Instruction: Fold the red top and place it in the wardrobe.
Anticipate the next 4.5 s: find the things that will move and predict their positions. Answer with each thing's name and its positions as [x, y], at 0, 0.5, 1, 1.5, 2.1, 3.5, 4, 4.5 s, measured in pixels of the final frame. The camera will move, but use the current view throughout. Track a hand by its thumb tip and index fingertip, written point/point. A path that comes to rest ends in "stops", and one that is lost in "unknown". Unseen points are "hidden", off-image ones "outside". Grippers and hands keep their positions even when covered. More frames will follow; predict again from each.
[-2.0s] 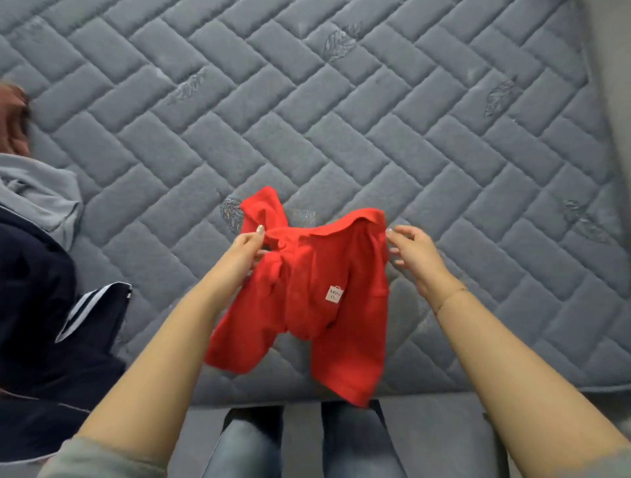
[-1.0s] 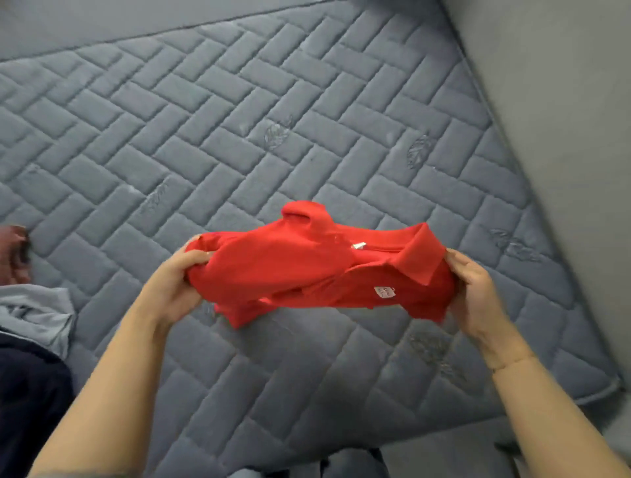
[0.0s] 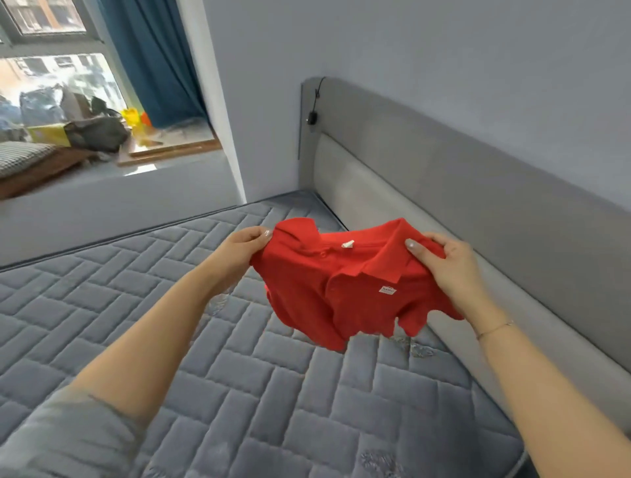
red polo shirt: [350, 286] [301, 344] [290, 455] [275, 439] [298, 416] [261, 420] outside outside
left hand: [270, 230]/[276, 246] [207, 306]/[225, 294] [182, 386]/[200, 408] [153, 429]/[163, 424] [212, 468]/[230, 435] [157, 442]/[164, 428] outside outside
right hand: [407, 242]/[406, 240] [356, 262]/[355, 261] [247, 415]/[243, 410] [308, 396]/[307, 406] [299, 373]/[295, 368] outside outside outside

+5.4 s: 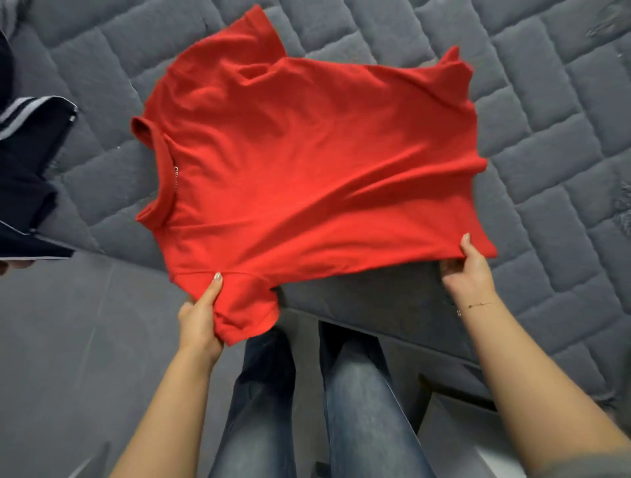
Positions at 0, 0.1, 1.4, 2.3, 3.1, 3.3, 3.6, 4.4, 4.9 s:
red polo shirt: [315, 172] [319, 188] [380, 212] [381, 198] [365, 201] [350, 194] [324, 191] [325, 171] [329, 181]
left hand: [224, 276]/[219, 280] [218, 293]/[217, 292] [451, 120]/[418, 124] [474, 68]/[481, 65] [442, 68]/[442, 72] [415, 91]/[408, 83] [306, 87]/[295, 88] [270, 58]/[244, 47] [310, 89]/[321, 56]
right hand: [459, 231]/[461, 227] [460, 251]/[462, 252] [435, 268]/[435, 285] [454, 288]/[455, 290] [452, 304]/[459, 317] [450, 269]/[465, 257] [404, 127]/[400, 107] [426, 61]/[435, 63] [357, 121]/[361, 94]

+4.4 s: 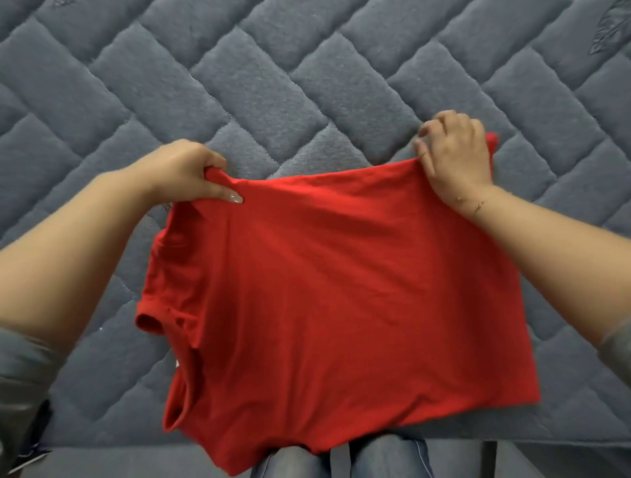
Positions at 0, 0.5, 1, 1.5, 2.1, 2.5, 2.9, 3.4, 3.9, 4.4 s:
red polo shirt: [340, 301] [345, 300] [345, 300] [345, 300] [338, 319] [340, 302] [344, 279] [329, 271] [313, 283] [319, 285]
left hand: [243, 202]/[209, 190] [297, 213]/[300, 176] [310, 235]/[291, 200] [291, 420]/[286, 409] [237, 456]/[247, 454] [199, 418]/[219, 406] [178, 399]/[190, 401] [181, 350]/[171, 349] [173, 395]/[149, 376] [215, 383]/[201, 388]
right hand: [419, 142]/[428, 135] [358, 224]/[353, 191] [433, 191]/[448, 154] [418, 421]/[408, 427] [503, 382]/[495, 381] [538, 332]/[530, 336] [459, 341]/[451, 334] [280, 395]/[267, 351] [310, 374]/[298, 352] [457, 318]/[450, 276]

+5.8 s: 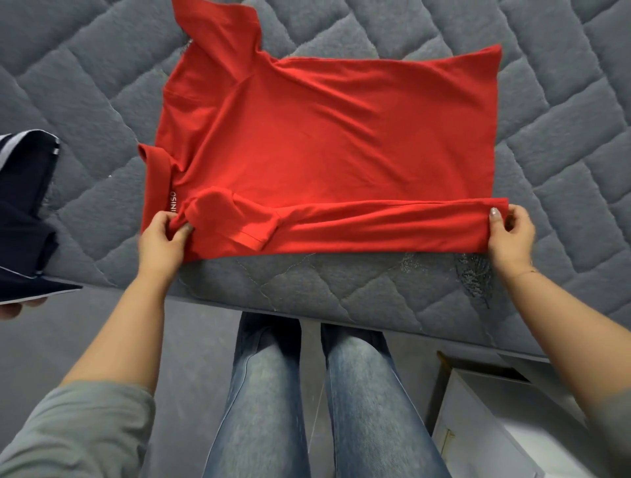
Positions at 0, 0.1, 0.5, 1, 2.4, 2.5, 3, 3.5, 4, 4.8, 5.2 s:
red polo shirt: [325, 158] [326, 155] [322, 159] [316, 154] [341, 166] [347, 166] [331, 186] [305, 194] [316, 148] [312, 167] [312, 167]
left hand: [190, 227]/[184, 223] [193, 231]/[182, 218] [213, 202]/[205, 213] [230, 228]/[226, 226] [320, 70]/[305, 56] [315, 75]/[304, 68] [313, 179]/[325, 162] [266, 75]/[247, 59] [191, 175]/[195, 176] [141, 170]/[130, 139] [211, 215]/[219, 193]
right hand: [490, 214]/[491, 213] [481, 218]/[505, 210] [274, 231]/[280, 241] [280, 218]/[282, 213] [455, 75]/[452, 51] [476, 77]/[465, 66] [468, 193]/[459, 169] [287, 112]/[292, 124] [267, 169]/[262, 164] [267, 199]/[259, 192] [263, 192]/[257, 184]

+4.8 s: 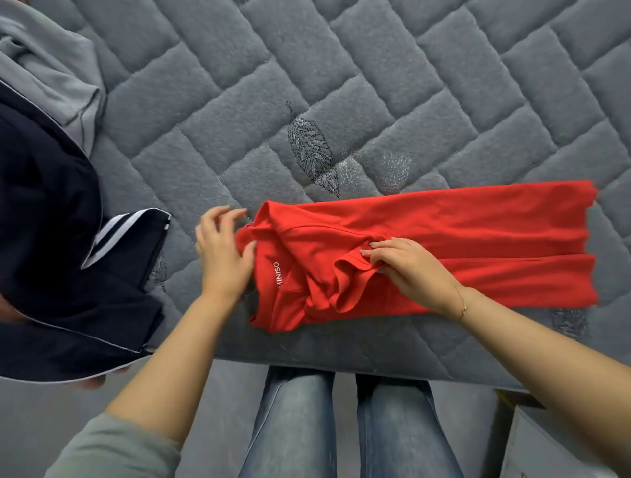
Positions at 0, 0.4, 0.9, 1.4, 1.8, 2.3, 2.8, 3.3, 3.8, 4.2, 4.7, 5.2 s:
red polo shirt: [414, 232] [414, 231] [406, 266] [443, 247] [408, 245] [408, 245] [449, 254] [467, 259] [347, 259] [348, 252] [357, 257] [370, 349]
left hand: [255, 244]/[247, 215] [322, 284]/[329, 261] [330, 262]/[320, 263] [312, 255]/[302, 259] [482, 270]/[472, 260] [572, 237]/[568, 226] [575, 205]/[563, 184] [590, 212]/[583, 210] [285, 225]/[311, 228] [243, 249]/[279, 239] [263, 241]/[275, 240] [348, 273]/[349, 267]
right hand: [381, 268]/[372, 260] [385, 264]/[379, 257] [362, 214]/[364, 211] [372, 233]/[385, 213] [529, 233]/[526, 221] [578, 280]/[579, 279] [578, 278]/[579, 286] [587, 281]/[599, 276] [305, 326]/[305, 298] [256, 341]/[286, 299] [296, 317]/[303, 303] [470, 312]/[460, 284]

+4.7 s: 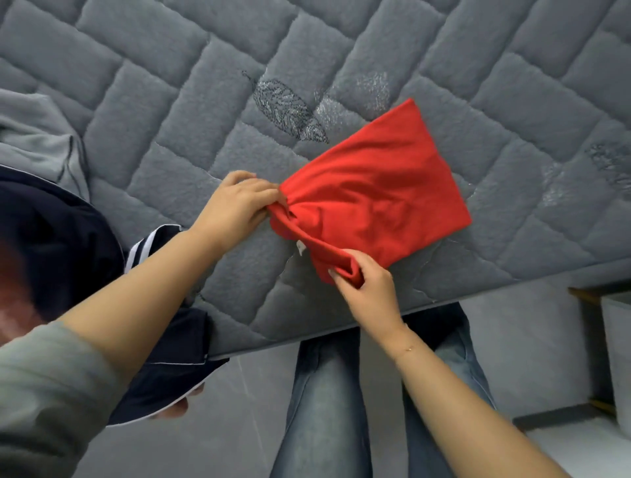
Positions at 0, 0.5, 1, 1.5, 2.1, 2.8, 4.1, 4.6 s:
red polo shirt: [370, 192] [410, 245] [377, 205] [378, 202] [379, 203] [380, 209] hidden hidden
left hand: [272, 211]/[283, 205] [352, 165]/[352, 163] [341, 264]/[330, 264] [336, 285]/[339, 293] [332, 300]/[334, 304] [332, 146]/[329, 156] unknown
right hand: [333, 270]/[333, 254] [501, 159]/[479, 137] [457, 226]/[454, 219] [456, 251]/[458, 259] [464, 250]/[468, 259] [403, 130]/[396, 131] unknown

